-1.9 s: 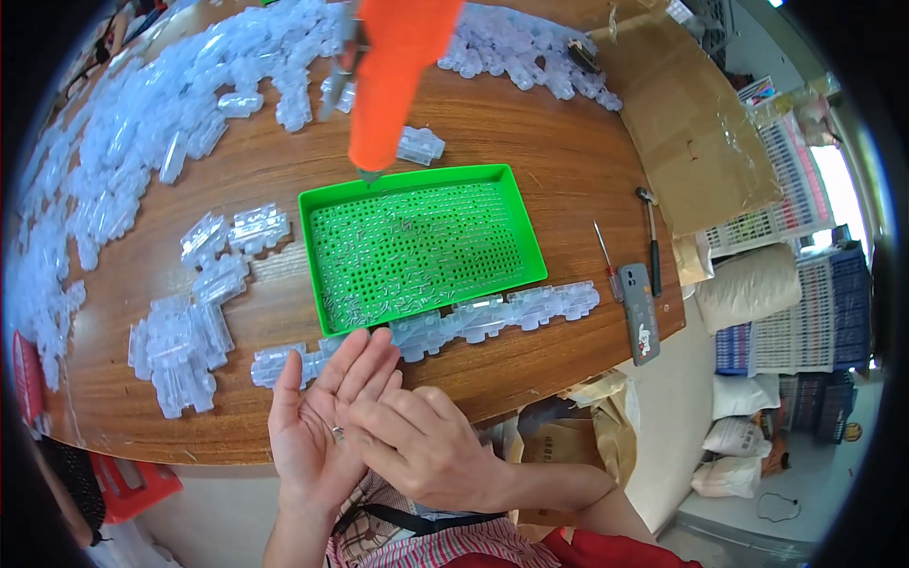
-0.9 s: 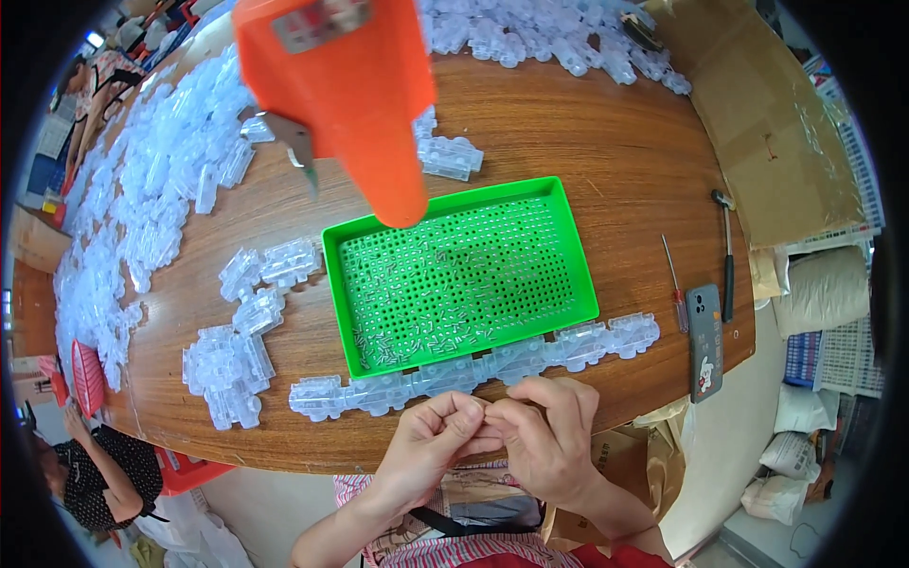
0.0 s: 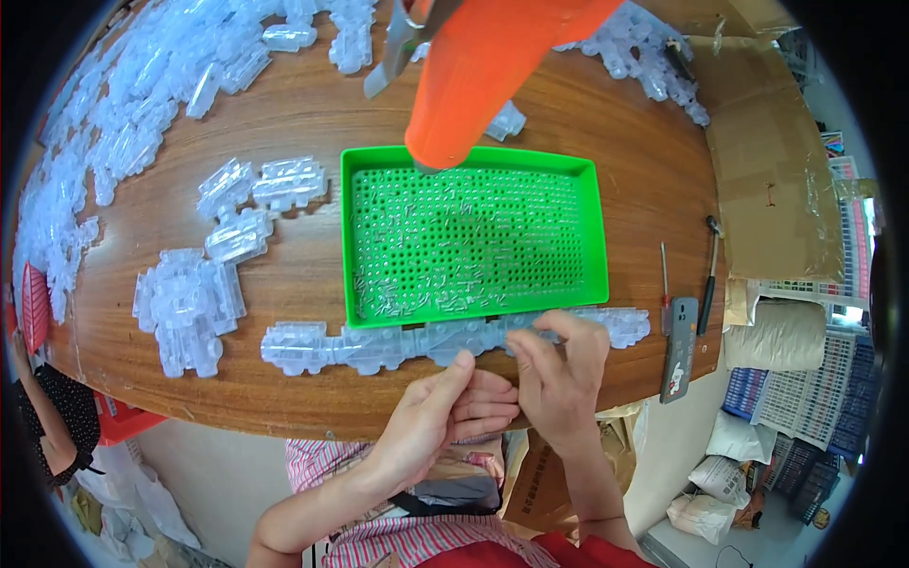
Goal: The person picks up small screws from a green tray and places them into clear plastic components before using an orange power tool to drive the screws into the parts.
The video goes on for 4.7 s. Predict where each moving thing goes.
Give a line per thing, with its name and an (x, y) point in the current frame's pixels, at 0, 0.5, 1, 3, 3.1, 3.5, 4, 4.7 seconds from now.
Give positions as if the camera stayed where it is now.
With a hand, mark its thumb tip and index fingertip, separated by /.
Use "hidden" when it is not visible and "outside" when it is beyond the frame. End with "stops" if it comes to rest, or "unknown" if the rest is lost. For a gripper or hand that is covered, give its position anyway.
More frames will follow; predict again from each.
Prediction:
handful of small screws: hidden (464, 415) (474, 417) (479, 429) (477, 429) (477, 425) (486, 413) (489, 423)
left hand: (459, 350)/(502, 386) (434, 326)/(533, 365) (464, 341)/(526, 363) (488, 340)/(544, 366) (487, 341)/(542, 366) (473, 330)/(543, 357) (466, 312)/(552, 336) (518, 342)/(556, 352)
right hand: (518, 350)/(515, 334) (494, 415)/(496, 396) (499, 403)/(504, 398) (569, 341)/(576, 335) (566, 339)/(574, 333) (569, 364)/(575, 354) (494, 421)/(506, 408) (588, 348)/(594, 343)

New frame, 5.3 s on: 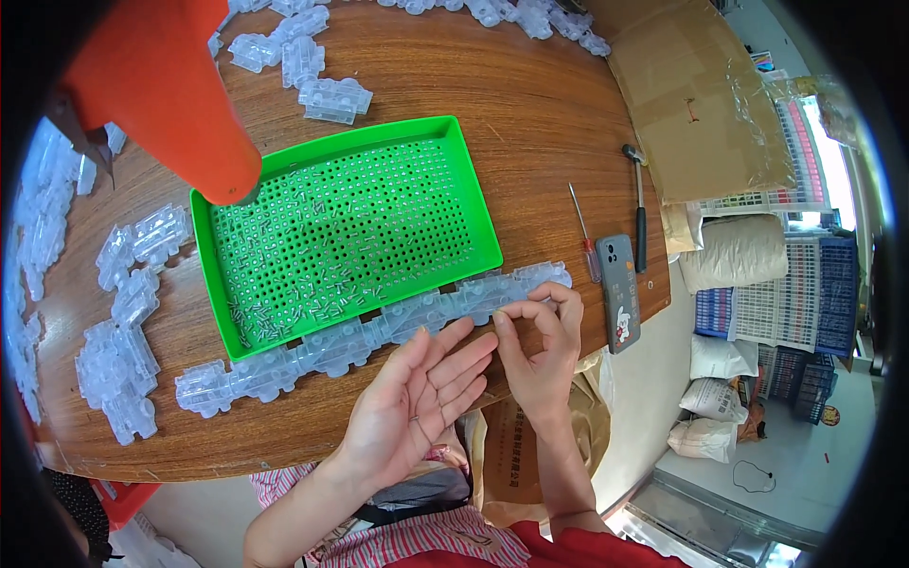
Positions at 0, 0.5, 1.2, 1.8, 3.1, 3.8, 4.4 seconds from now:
clear plastic component: (487, 297) (487, 297) (487, 297) hidden (482, 301) (427, 188) (391, 203)
left hand: (417, 328)/(470, 325) (384, 308)/(485, 313) (411, 343)/(454, 326) (407, 345)/(458, 330) (328, 427)/(364, 391) (435, 192)/(437, 180) (395, 263)/(389, 153)
right hand: (500, 319)/(506, 311) (453, 413)/(450, 405) (485, 313)/(490, 302) (485, 317)/(480, 300) (490, 324)/(507, 273) (452, 227)/(474, 129) (426, 243)/(428, 238)

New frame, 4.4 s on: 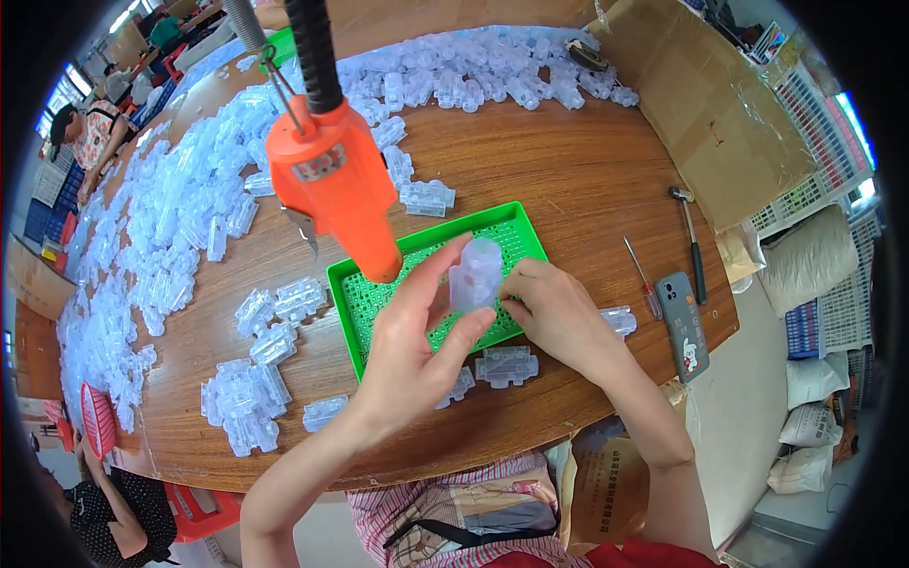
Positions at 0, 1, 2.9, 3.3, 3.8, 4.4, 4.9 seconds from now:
clear plastic component: (476, 275) (453, 402) (420, 398) (421, 405) (415, 404) (404, 409) (392, 406)
left hand: (482, 316)/(469, 243) (455, 414)/(453, 376) (436, 413)/(428, 378) (441, 418)/(429, 397) (444, 418)/(428, 395) (430, 422)/(415, 403) (424, 417)/(408, 401)
right hand: (509, 303)/(510, 299) (500, 317)/(483, 305) (462, 320)/(463, 313) (459, 321)/(462, 311) (452, 395)/(443, 383) (443, 334)/(438, 319) (434, 336)/(439, 334)

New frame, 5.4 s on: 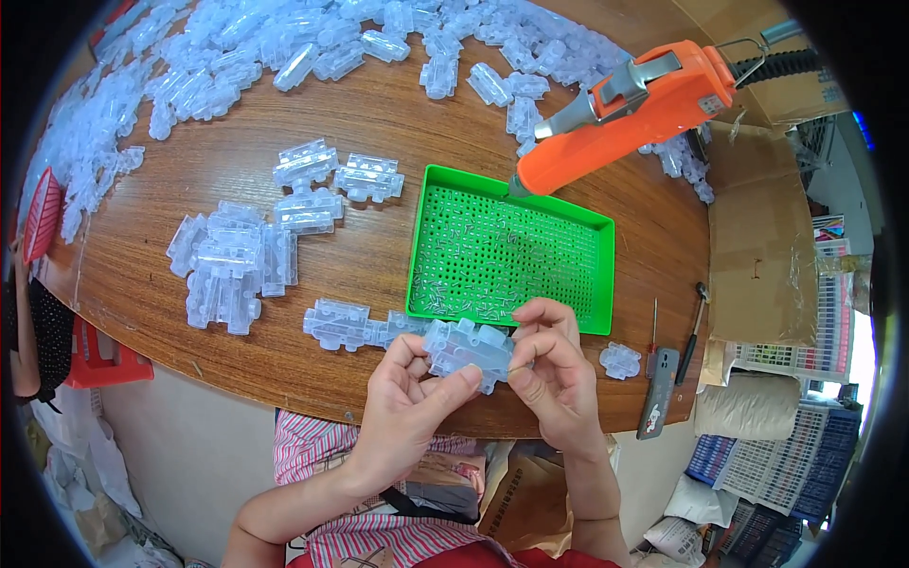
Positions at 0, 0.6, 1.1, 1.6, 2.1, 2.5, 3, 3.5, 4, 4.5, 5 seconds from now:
clear plastic component: (469, 352) (514, 373) (578, 365) (583, 357) stops
clear plastic component: (621, 361) (621, 361) (621, 361) (621, 361) (621, 370) (478, 400) (457, 397) (432, 401) (459, 395) stops
left hand: (466, 372)/(450, 337) (494, 381)/(478, 324) (512, 369)/(542, 339) (556, 381)/(591, 354) unknown
right hand: (504, 375)/(509, 368) (514, 399)/(521, 328) (570, 372)/(583, 360) (594, 370)/(627, 365) (592, 380)/(640, 357) (474, 442)/(536, 347) (542, 267)/(545, 264) (523, 281)/(531, 276) (504, 403)/(506, 386) (492, 411)/(505, 385) (555, 279)/(556, 271)

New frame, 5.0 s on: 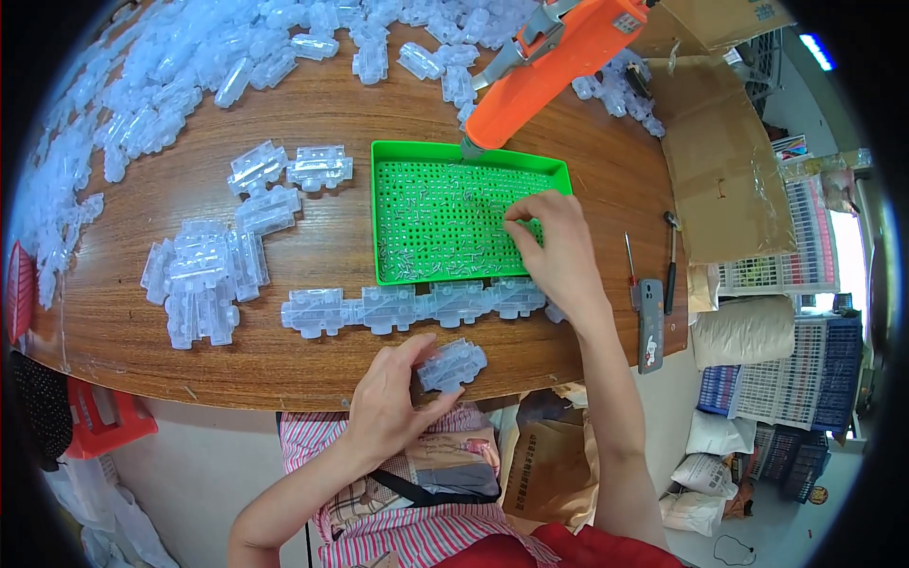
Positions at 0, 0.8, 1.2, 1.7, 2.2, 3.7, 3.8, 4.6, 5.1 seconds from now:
orange electric screwdriver: (557, 68) (557, 68) (557, 68) (557, 68) (557, 68) (557, 68) (557, 68) (620, 167) (613, 355)
right hand: (518, 226)/(517, 219) (485, 378)/(487, 373) (472, 379)/(473, 372) (495, 349)/(499, 342) (506, 234)/(508, 230) (567, 117)/(569, 70) (562, 83)/(547, 45) (700, 188)/(565, 97) (642, 382)/(532, 297)

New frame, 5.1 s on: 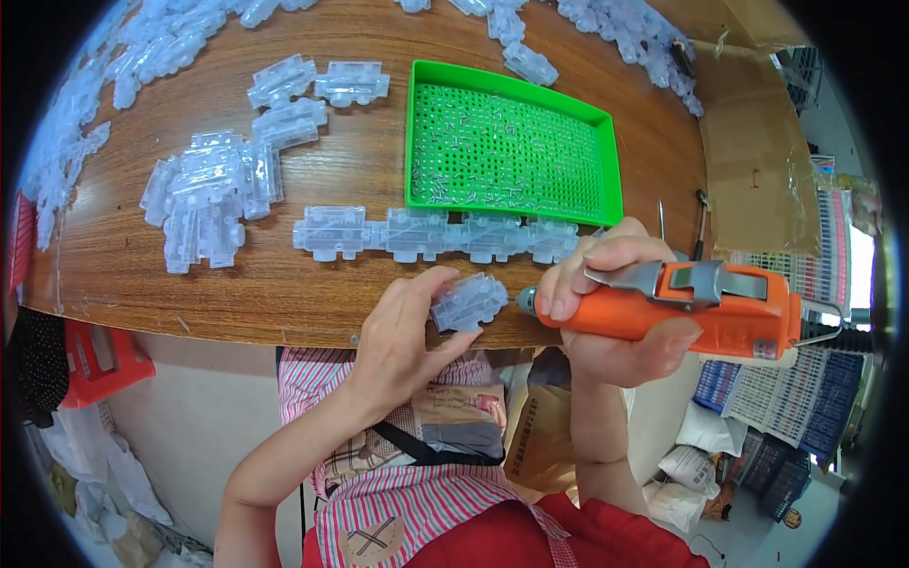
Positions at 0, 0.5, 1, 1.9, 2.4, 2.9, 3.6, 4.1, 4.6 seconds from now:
orange electric screwdriver: (675, 307) (654, 322) (652, 353) (661, 349) (632, 331) (630, 335) (599, 387) (654, 337) (727, 276)
clear plastic component: (469, 302) (470, 303) (473, 301) (477, 301) (470, 300) (470, 301) (475, 295) (487, 298) (477, 162)
left hand: (467, 333)/(452, 271) (467, 334)/(452, 278) (468, 333)/(454, 275) (474, 330)/(457, 271) (472, 331)/(452, 269) (474, 332)/(454, 269) (470, 331)/(455, 269) (479, 328)/(469, 280) (471, 194)/(457, 132)
right hand: (702, 340)/(587, 234) (654, 387)/(557, 277) (637, 355)/(566, 313) (705, 426)/(589, 294) (642, 410)/(529, 292) (634, 396)/(527, 284) (498, 377)/(499, 336) (709, 401)/(565, 274) (766, 307)/(654, 198)

